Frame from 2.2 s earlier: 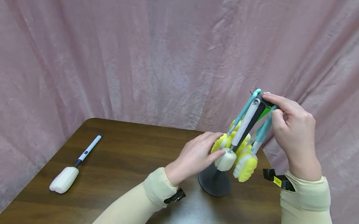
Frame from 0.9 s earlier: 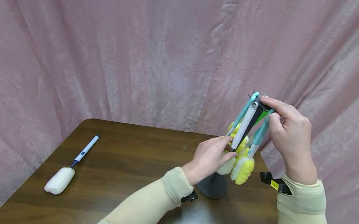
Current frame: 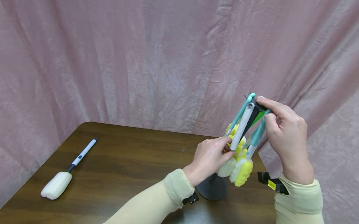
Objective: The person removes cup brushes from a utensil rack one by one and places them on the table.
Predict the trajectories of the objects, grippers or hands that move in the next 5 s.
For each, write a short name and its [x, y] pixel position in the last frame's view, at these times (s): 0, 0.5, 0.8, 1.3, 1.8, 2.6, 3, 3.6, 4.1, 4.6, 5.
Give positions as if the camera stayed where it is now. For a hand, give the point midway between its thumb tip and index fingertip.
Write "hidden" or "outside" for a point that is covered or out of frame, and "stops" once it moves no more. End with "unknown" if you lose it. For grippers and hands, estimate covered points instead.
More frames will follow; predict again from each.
white sponge brush with white handle: [236, 141] [234, 140] [231, 139] [227, 138] [218, 138] [185, 137] [169, 138] [153, 141] [141, 145] [127, 147] [118, 149]
left hand: [231, 150] [228, 147] [224, 146] [221, 145] [213, 147] [183, 142] [167, 143] [152, 145] [140, 148] [127, 150] [118, 151]

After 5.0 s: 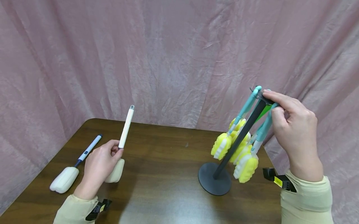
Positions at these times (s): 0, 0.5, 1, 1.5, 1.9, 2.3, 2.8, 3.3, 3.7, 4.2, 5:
white sponge brush with white handle: [121, 146] [111, 148] [105, 154] [103, 154] [103, 154] [101, 155] [99, 155] [99, 157] [98, 157] [95, 158] [93, 158]
left hand: [121, 147] [110, 150] [104, 154] [101, 154] [101, 154] [100, 157] [96, 156] [96, 157] stops

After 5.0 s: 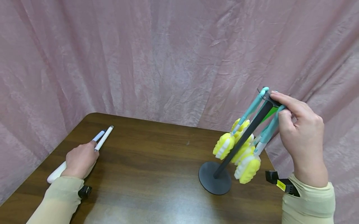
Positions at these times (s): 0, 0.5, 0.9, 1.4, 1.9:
left hand: [94, 151] [95, 151] [97, 147] [116, 140] [158, 145]

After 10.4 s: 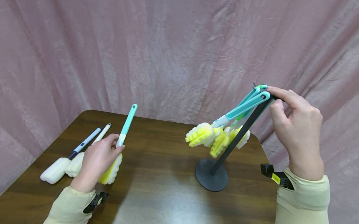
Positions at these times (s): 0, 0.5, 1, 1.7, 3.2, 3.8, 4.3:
yellow sponge brush with teal handle: [119, 143] [113, 147] [109, 149] [109, 149] [105, 148] stops
left hand: [121, 142] [114, 145] [110, 148] [109, 149] [105, 150] [108, 147] [115, 136]

